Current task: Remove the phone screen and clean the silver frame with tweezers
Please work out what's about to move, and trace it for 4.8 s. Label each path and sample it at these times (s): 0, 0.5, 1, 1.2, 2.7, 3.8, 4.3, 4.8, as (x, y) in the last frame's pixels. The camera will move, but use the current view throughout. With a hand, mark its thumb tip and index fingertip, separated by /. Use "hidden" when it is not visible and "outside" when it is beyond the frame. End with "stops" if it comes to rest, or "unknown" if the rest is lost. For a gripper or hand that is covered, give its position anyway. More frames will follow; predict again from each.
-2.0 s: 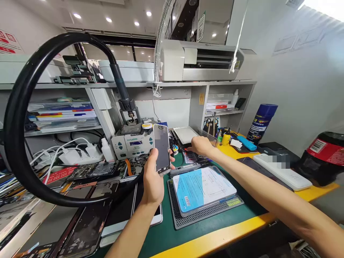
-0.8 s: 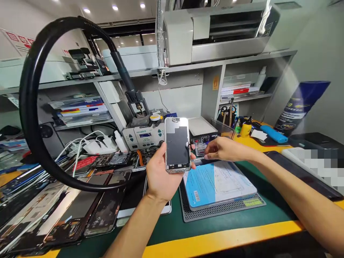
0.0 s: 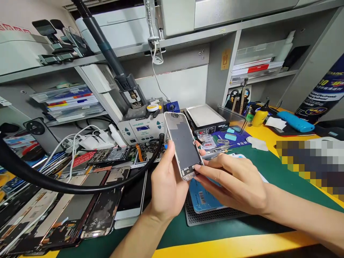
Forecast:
left hand: (170, 139)/(193, 136) (172, 141)/(195, 139) (173, 140)/(195, 139) (177, 146)/(199, 145) (202, 151)/(202, 148) (196, 166)/(210, 156) (169, 147)/(170, 143) (179, 149)/(178, 146)
right hand: (201, 175)/(197, 168) (202, 178)/(197, 172) (201, 181)/(198, 172) (215, 153)/(215, 149) (208, 151)/(212, 158) (221, 151)/(217, 150) (222, 130)/(220, 133) (234, 138)/(236, 138)

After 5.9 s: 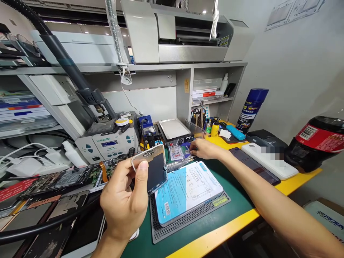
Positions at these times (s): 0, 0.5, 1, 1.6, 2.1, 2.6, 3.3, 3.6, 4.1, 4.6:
small razor blade: hidden (190, 151) (180, 138) (179, 136) (179, 136) (179, 136) (179, 136) (178, 136) (179, 132) (178, 131)
left hand: (145, 165)/(145, 163) (146, 167)/(148, 165) (149, 168)/(154, 169) (148, 168)/(155, 170) (149, 170)/(156, 169) (150, 170)/(156, 169) (150, 169)/(155, 166) (150, 168)/(153, 166) (151, 171)/(156, 169) (152, 173)/(155, 168)
right hand: (190, 153)/(191, 151) (188, 150)/(189, 150) (179, 137)/(178, 139) (178, 135)/(177, 137) (178, 134)/(178, 136) (178, 134)/(177, 136) (178, 134)/(177, 136) (178, 134)/(177, 137) (179, 133)/(179, 134) (181, 130)/(180, 129)

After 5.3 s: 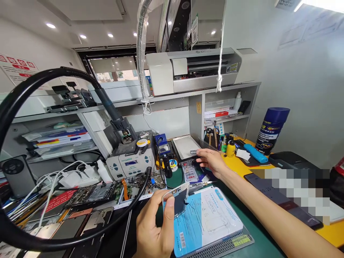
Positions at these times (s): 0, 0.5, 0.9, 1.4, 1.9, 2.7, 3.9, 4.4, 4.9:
small razor blade: (194, 152) (194, 156) (193, 156) (194, 155) (194, 155) (194, 154) (193, 157) (179, 183) (178, 183)
right hand: (198, 150)/(196, 151) (196, 152)/(195, 154) (193, 155)/(193, 157) (193, 155)/(193, 157) (193, 154)/(192, 156) (193, 153)/(192, 155) (195, 159)/(198, 164) (183, 180)/(193, 190) (180, 177)/(190, 195)

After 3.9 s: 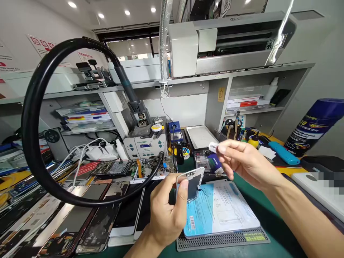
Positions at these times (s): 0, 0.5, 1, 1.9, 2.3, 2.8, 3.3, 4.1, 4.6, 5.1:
small razor blade: (213, 147) (196, 171) (195, 171) (195, 174) (195, 176) (196, 176) (195, 177) stops
left hand: (184, 185)/(188, 182) (182, 183)/(184, 180) (187, 186)/(190, 182) (184, 189)/(192, 182) (185, 189)/(195, 183) (184, 190)/(194, 182) (183, 189)/(193, 181) (184, 190)/(193, 183) (186, 190)/(195, 183) (186, 188)/(196, 185)
right hand: (217, 149)/(218, 155) (200, 168)/(210, 180) (198, 165)/(205, 184) (197, 172)/(200, 184) (197, 176)/(195, 183) (198, 175)/(197, 183) (197, 175)/(199, 189) (198, 176)/(200, 191) (196, 179)/(196, 192) (196, 178)/(197, 191)

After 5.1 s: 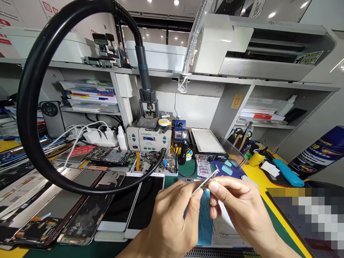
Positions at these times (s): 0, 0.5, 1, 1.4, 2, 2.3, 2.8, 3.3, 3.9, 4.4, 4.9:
small razor blade: (206, 184) (208, 182) (206, 183) (207, 183) hidden hidden hidden hidden hidden hidden (243, 192)
left hand: (195, 193)/(210, 192) (197, 193)/(213, 193) (198, 193)/(211, 198) (197, 193)/(211, 199) (196, 196)/(209, 183) (193, 197)/(207, 186) (191, 200)/(206, 188) (193, 199)/(206, 187) (191, 200)/(205, 187) (189, 199)/(203, 187) (191, 201)/(207, 193)
right hand: (209, 185)/(206, 199) (211, 181)/(207, 192) (210, 183)/(208, 199) (211, 183)/(209, 198) (216, 186)/(216, 200) (218, 189)/(215, 197) (218, 189)/(216, 199) (218, 191)/(215, 200) (216, 189)/(215, 201) (219, 187)/(217, 197) (262, 193)/(259, 195)

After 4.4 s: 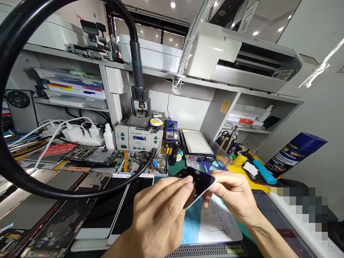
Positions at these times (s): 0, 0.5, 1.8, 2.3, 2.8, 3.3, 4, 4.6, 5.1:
small razor blade: hidden (230, 190) (219, 203) (217, 202) (215, 200) (211, 195) (206, 190) (203, 190) (203, 189)
left hand: (180, 199)/(194, 186) (181, 201)/(197, 192) (186, 211)/(201, 205) (187, 210)/(202, 203) (186, 211)/(200, 207) (185, 201)/(197, 201) (187, 196)/(194, 186) (185, 198)/(197, 183) (183, 199)/(195, 183)
right hand: (208, 186)/(205, 196) (245, 189)/(243, 191) (226, 209)/(226, 208) (226, 209)/(224, 206) (225, 207)/(223, 204) unknown

